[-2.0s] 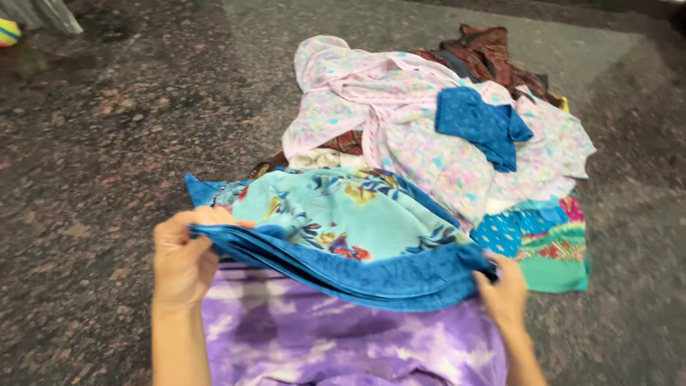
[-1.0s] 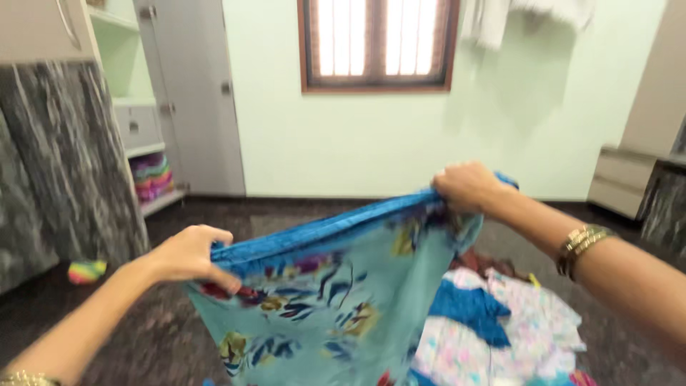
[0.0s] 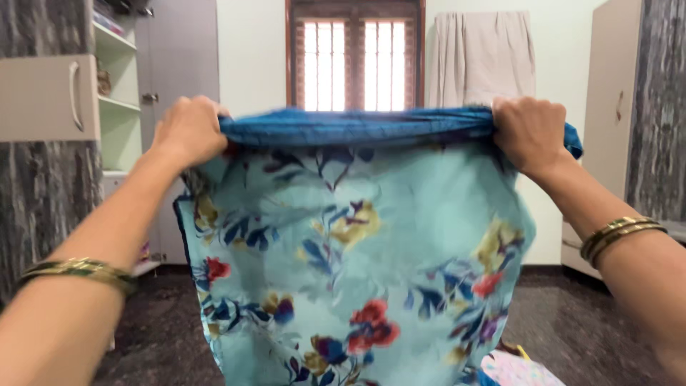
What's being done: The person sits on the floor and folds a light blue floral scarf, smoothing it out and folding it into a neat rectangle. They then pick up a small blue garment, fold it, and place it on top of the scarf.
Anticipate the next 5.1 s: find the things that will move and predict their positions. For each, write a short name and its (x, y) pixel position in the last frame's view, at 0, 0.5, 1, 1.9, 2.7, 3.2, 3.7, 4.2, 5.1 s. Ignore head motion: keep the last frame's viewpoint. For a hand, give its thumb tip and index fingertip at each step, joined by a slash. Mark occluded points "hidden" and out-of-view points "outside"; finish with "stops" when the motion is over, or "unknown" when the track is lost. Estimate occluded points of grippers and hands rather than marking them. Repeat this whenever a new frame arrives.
light blue floral scarf: (354, 252) outside outside outside outside outside outside outside outside
left hand: (223, 142)/(226, 127) (279, 360)/(300, 377) outside outside outside outside outside outside outside
right hand: (504, 124)/(506, 123) outside outside outside outside outside outside outside outside

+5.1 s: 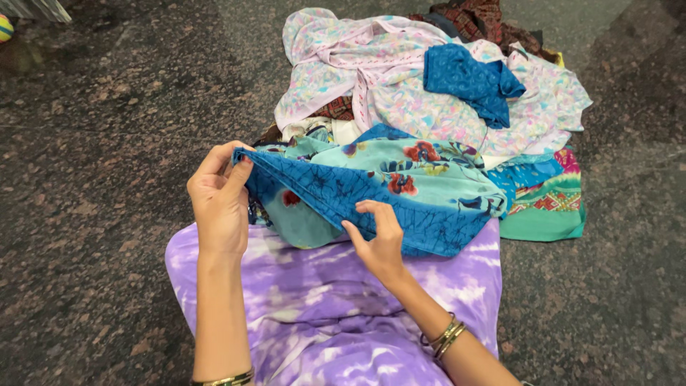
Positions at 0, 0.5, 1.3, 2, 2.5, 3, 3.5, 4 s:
left hand: (249, 159)/(247, 148) (246, 159)/(243, 147) (240, 161)/(237, 150) (247, 159)/(244, 147) (253, 161)/(250, 149) (235, 156)/(232, 145) (232, 154)/(227, 144) (228, 139)/(223, 129)
right hand: (348, 224)/(361, 212) (359, 214)/(366, 206) (357, 218)/(363, 207) (353, 221)/(367, 203) (350, 206)/(357, 197) (366, 210)/(367, 204) (370, 206)/(374, 202) (367, 212)/(367, 206)

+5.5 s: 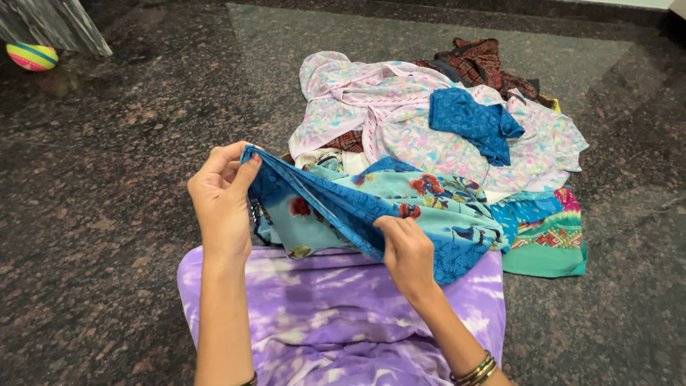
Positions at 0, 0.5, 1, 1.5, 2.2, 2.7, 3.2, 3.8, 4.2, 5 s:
light blue floral scarf: (373, 209) (375, 211) (375, 210) (374, 209) (372, 208) (366, 209) (355, 216) (384, 211) (400, 196) (400, 210)
left hand: (259, 157)/(255, 150) (261, 156)/(259, 149) (256, 155)/(252, 148) (255, 155)/(253, 150) (255, 156)/(252, 149) (239, 159)/(235, 152) (206, 160)/(215, 163) (378, 219)/(377, 219) (311, 160)/(307, 181) (367, 235)/(357, 236)
right hand: (384, 231)/(381, 225) (351, 239)/(364, 228) (373, 237)/(370, 229) (377, 235)/(375, 231) (374, 233)/(374, 225) (369, 235)/(375, 233) (378, 228)/(371, 232) (389, 246)/(390, 230) (548, 164)/(548, 143) (507, 281)/(519, 267)

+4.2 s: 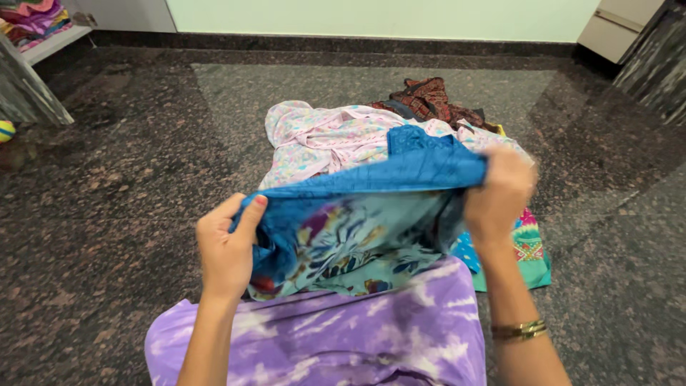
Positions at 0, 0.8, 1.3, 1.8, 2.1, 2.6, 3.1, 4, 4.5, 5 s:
light blue floral scarf: (359, 225) (367, 237) (369, 239) (370, 238) (370, 235) (369, 235) (369, 236) (373, 239) (378, 243) (343, 232)
left hand: (270, 202)/(268, 222) (337, 266)/(329, 268) (334, 240)/(323, 244) (345, 234)/(335, 234) (346, 241)/(334, 246) (350, 243)/(334, 250) (349, 243)/(332, 249) (342, 241)/(328, 245) (329, 241)/(325, 236) (253, 167)/(246, 170)
right hand: (486, 181)/(482, 163) (480, 293)/(489, 278) (480, 268)/(477, 260) (477, 264)/(479, 261) (477, 267)/(476, 261) (477, 263)/(472, 258) (460, 275)/(463, 259) (487, 263)/(493, 260) (503, 261)/(503, 258) (506, 218)/(492, 208)

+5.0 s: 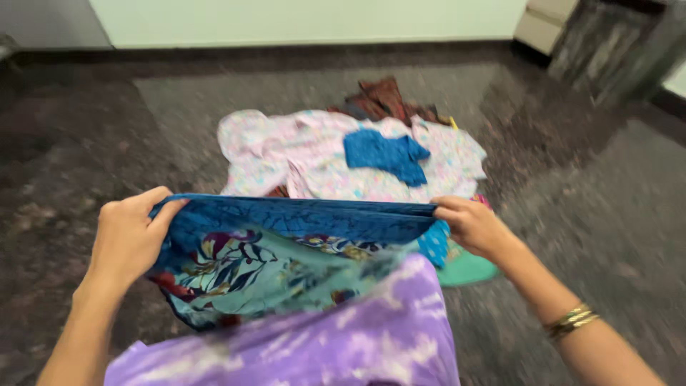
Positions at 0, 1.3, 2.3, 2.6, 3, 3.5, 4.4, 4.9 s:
light blue floral scarf: (289, 255) outside (239, 13) (283, 160) (262, 263) (250, 239) (272, 255) (256, 253)
right hand: (450, 221)/(437, 213) outside outside (417, 58)/(424, 44) (303, 228)/(311, 224) (292, 239)/(301, 234) (395, 198)/(401, 192) (331, 230)/(340, 225)

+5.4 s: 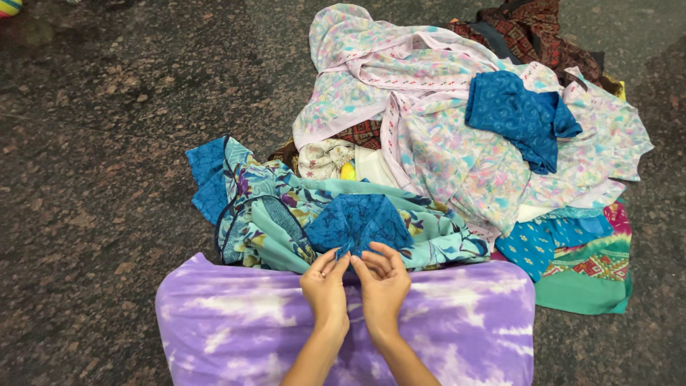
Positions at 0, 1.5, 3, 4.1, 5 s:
light blue floral scarf: (327, 220) (290, 218) hidden hidden hidden
left hand: (345, 256)/(342, 248) (114, 149)/(98, 126) unknown
right hand: (354, 259)/(370, 245) (393, 154)/(408, 146) unknown

